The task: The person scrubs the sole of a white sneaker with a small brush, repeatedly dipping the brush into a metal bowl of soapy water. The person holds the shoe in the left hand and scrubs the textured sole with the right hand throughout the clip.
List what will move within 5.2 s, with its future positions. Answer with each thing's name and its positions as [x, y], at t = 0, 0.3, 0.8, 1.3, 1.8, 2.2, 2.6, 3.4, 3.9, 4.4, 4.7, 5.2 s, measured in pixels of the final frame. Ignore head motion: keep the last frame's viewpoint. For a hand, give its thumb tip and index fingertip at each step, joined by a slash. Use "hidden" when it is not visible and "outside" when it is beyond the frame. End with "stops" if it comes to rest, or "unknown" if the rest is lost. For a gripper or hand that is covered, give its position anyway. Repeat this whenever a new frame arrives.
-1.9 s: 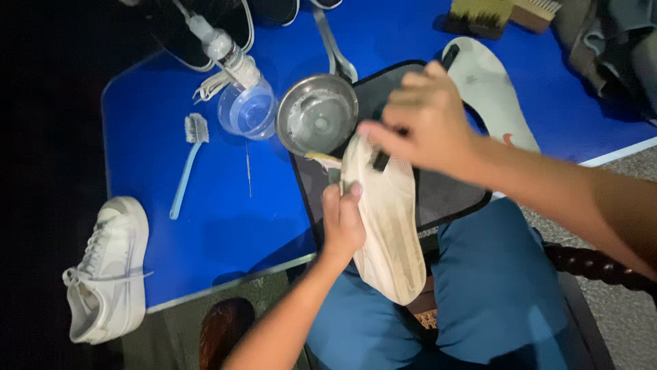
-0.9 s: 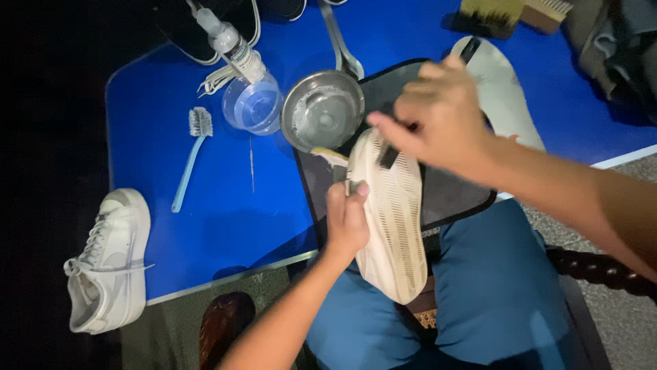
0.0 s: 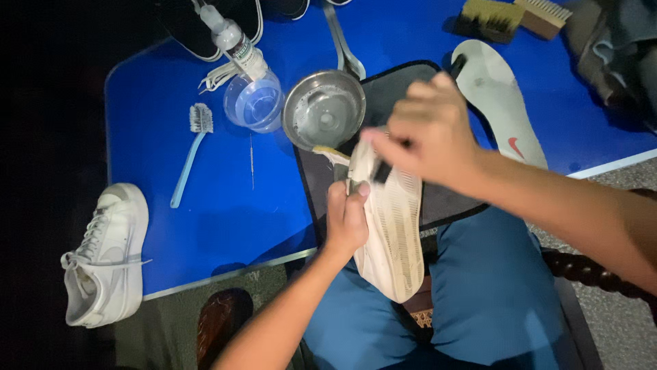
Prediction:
small black-handled brush: [387, 165] [394, 160] [390, 157] [388, 166] [393, 143] [389, 125] [374, 141] [348, 191] [370, 152] [337, 197] [337, 192] [359, 162]
left hand: [361, 187]/[358, 205] [364, 191]/[361, 201] [349, 187]/[352, 193] [329, 167]/[362, 158] [320, 154]/[367, 138] [332, 168]/[362, 161] [344, 156]/[363, 156] [360, 210]/[351, 161] [353, 203]/[343, 157] [364, 220]/[352, 156] [363, 215]/[349, 159] [353, 206]/[345, 163]
right hand: [360, 130]/[411, 146] [368, 125]/[420, 140] [364, 126]/[417, 136] [361, 140]/[414, 142] [364, 112]/[425, 124] [389, 88]/[428, 133] [377, 106]/[409, 138] [320, 167]/[394, 164] [349, 113]/[430, 137] [315, 164]/[391, 179] [321, 160]/[385, 170] [346, 142]/[413, 155]

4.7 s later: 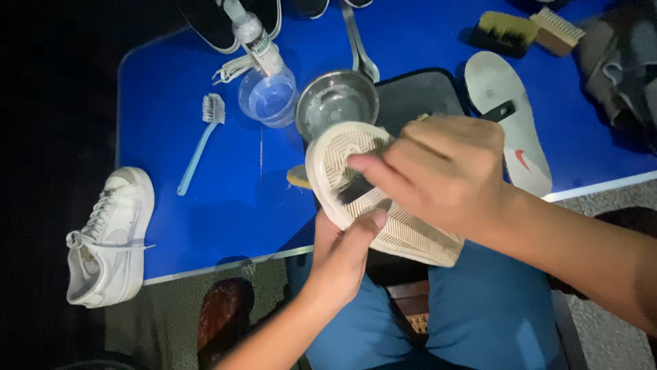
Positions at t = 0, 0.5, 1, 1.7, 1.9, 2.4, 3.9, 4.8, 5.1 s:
small black-handled brush: [360, 188] [383, 162] [390, 162] [381, 180] [395, 150] [377, 181] [388, 180] [388, 169] [394, 163]
left hand: [382, 214]/[371, 159] [370, 204]/[364, 163] [373, 212]/[368, 168] [370, 205]/[365, 160] [352, 198]/[353, 163] [390, 214]/[382, 169] [377, 205]/[365, 167] [380, 202]/[370, 168] [381, 206]/[372, 171]
right hand: [348, 156]/[409, 171] [373, 141]/[436, 159] [389, 135]/[438, 152] [374, 156]/[424, 173] [386, 124]/[448, 147] [371, 150]/[419, 171] [378, 159]/[429, 172] [379, 147]/[429, 162] [385, 140]/[438, 158]

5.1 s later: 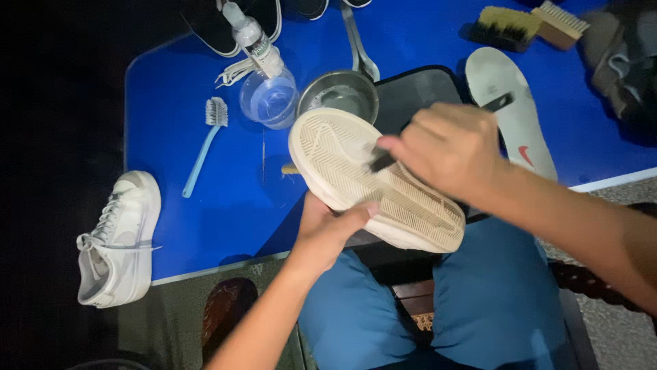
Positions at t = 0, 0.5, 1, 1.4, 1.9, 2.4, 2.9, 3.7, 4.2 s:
small black-handled brush: [386, 161] [379, 147] [326, 164] [359, 172] [343, 164] [348, 170] [353, 178] [357, 170] [371, 165]
left hand: [376, 205]/[366, 170] [370, 198]/[362, 162] [348, 219]/[370, 195] [346, 209]/[360, 196] [338, 205]/[353, 177] [347, 205]/[356, 181] [361, 199]/[350, 206] [348, 196]/[346, 201] [355, 200]/[358, 193]
right hand: [376, 138]/[430, 155] [385, 136]/[412, 135] [412, 168]/[338, 159] [443, 205]/[369, 170] [401, 195]/[349, 161] [401, 200]/[356, 166] [413, 209]/[361, 175] [411, 200]/[361, 169] [428, 191]/[373, 158]

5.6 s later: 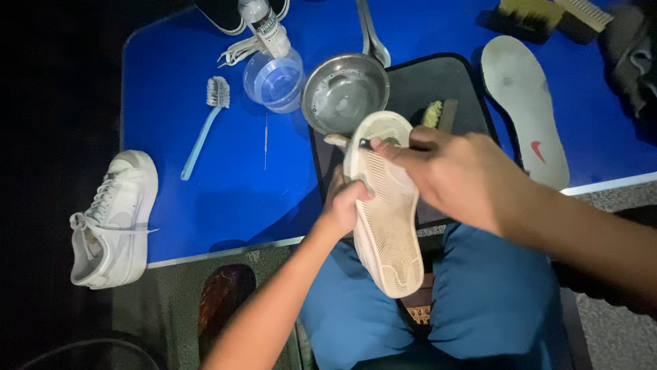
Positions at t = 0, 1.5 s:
small black-handled brush: [370, 144] [388, 156]
right hand: [414, 171]/[377, 142] [394, 141]/[411, 136]

